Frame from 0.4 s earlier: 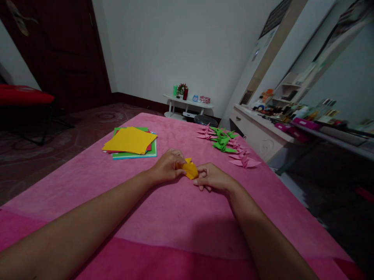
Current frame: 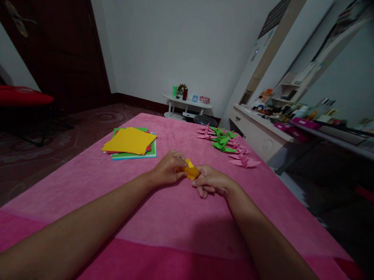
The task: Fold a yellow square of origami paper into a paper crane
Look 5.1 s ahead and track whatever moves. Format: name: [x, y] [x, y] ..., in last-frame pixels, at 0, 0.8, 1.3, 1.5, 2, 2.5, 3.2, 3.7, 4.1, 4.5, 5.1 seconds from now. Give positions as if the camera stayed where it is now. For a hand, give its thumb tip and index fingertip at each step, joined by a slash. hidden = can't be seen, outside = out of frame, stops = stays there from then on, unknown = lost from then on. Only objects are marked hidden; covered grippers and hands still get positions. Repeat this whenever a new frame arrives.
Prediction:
folded yellow origami paper: [190, 170] [190, 174] [190, 175] [191, 175] [189, 173] [189, 156] [186, 152] [186, 166] stops
left hand: [190, 176]/[188, 172] [186, 181]/[183, 181] [185, 182]/[185, 184] [185, 182]/[186, 183] [186, 179]/[186, 179] [182, 163]/[189, 162] [183, 161]/[188, 160] [183, 175]/[185, 168] [184, 175]/[183, 167] [183, 173]/[180, 168] [173, 173]/[176, 168]
right hand: [194, 186]/[188, 181] [197, 186]/[191, 183] [196, 188]/[192, 187] [197, 188]/[192, 186] [189, 185]/[190, 176] [187, 170]/[196, 147] [193, 169]/[200, 146] [185, 177]/[187, 170] [182, 174]/[184, 166] [182, 172]/[182, 167] [183, 173]/[182, 169]

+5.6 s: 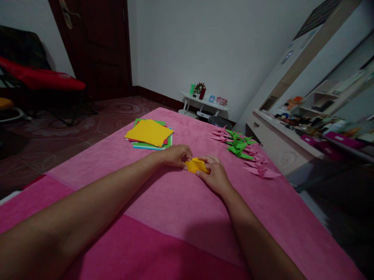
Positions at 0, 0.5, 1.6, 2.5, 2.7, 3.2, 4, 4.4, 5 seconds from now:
folded yellow origami paper: [197, 166] [197, 166] [196, 165] [197, 166] [197, 166] [197, 167] [198, 166] [199, 164] [208, 152]
left hand: [186, 168]/[191, 163] [189, 174]/[190, 166] [189, 174]/[190, 167] [189, 172]/[195, 160] [189, 173]/[194, 160] [188, 173]/[195, 161] [188, 172]/[194, 160] [191, 170]/[195, 161] [195, 152]/[200, 153]
right hand: [197, 171]/[196, 168] [196, 172]/[196, 169] [197, 173]/[195, 168] [199, 176]/[202, 175] [199, 176]/[200, 172] unknown

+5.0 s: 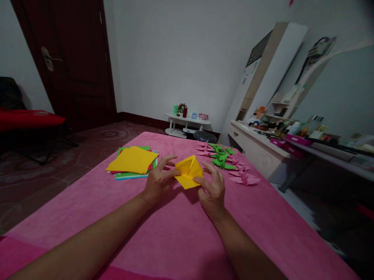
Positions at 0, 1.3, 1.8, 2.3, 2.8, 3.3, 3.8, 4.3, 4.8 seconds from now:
folded yellow origami paper: [189, 172] [188, 168] [188, 172] [186, 175] [187, 178] [189, 177] [192, 174] [190, 178] [189, 181]
left hand: [177, 174]/[181, 174] [179, 178]/[183, 176] [184, 185]/[184, 184] unknown
right hand: [204, 184]/[195, 181] [198, 182]/[197, 168] [188, 183]/[189, 178] [189, 186]/[197, 169] [188, 189]/[188, 186] [193, 186]/[189, 184] [195, 184]/[191, 182] [191, 188]/[186, 183] [191, 188]/[186, 184]

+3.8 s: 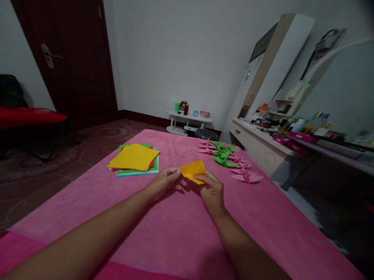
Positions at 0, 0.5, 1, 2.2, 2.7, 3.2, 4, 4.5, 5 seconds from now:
folded yellow origami paper: [193, 171] [191, 176] [190, 179] [189, 177] [189, 176] [188, 179] [184, 181] stops
left hand: [182, 171]/[188, 176] [182, 173]/[188, 181] [186, 177]/[188, 185] [188, 176]/[187, 186] [187, 173]/[187, 185] [185, 172]/[185, 184] [183, 171]/[187, 178] [184, 173]/[187, 178] [185, 173]/[187, 177]
right hand: [197, 181]/[193, 179] [192, 185]/[188, 180] [193, 186]/[188, 181] [193, 186]/[187, 178] [192, 186]/[186, 183] [190, 187]/[183, 186] [186, 189]/[181, 189] stops

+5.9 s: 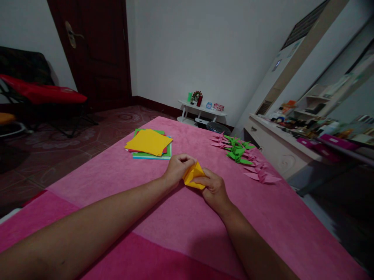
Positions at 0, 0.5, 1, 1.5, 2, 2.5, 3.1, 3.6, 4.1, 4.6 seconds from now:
folded yellow origami paper: [195, 175] [201, 169] [200, 171] [203, 168] [205, 168] [202, 168] [204, 168] stops
left hand: [197, 161]/[196, 164] [202, 162]/[202, 168] [199, 162]/[198, 167] [201, 163]/[197, 172] stops
right hand: [196, 182]/[190, 183] [200, 178]/[196, 175] [198, 178]/[193, 177] [205, 176]/[199, 175] [207, 176]/[201, 173] [205, 176]/[198, 174] [203, 177]/[199, 173] [208, 175]/[204, 171] stops

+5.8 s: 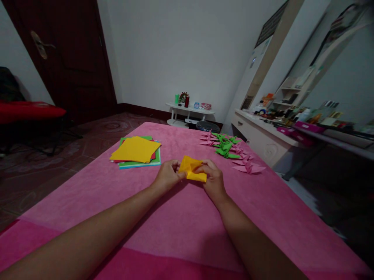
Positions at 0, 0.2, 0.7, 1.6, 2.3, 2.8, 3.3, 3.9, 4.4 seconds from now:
folded yellow origami paper: [192, 169] [192, 173] [190, 173] stops
right hand: [196, 173]/[195, 173] [194, 177]/[194, 177] [201, 181]/[189, 179] [204, 187]/[196, 189] [202, 188]/[196, 189] [202, 196]/[196, 195] [199, 195]/[197, 198] [198, 196]/[196, 199] [200, 197]/[191, 196]

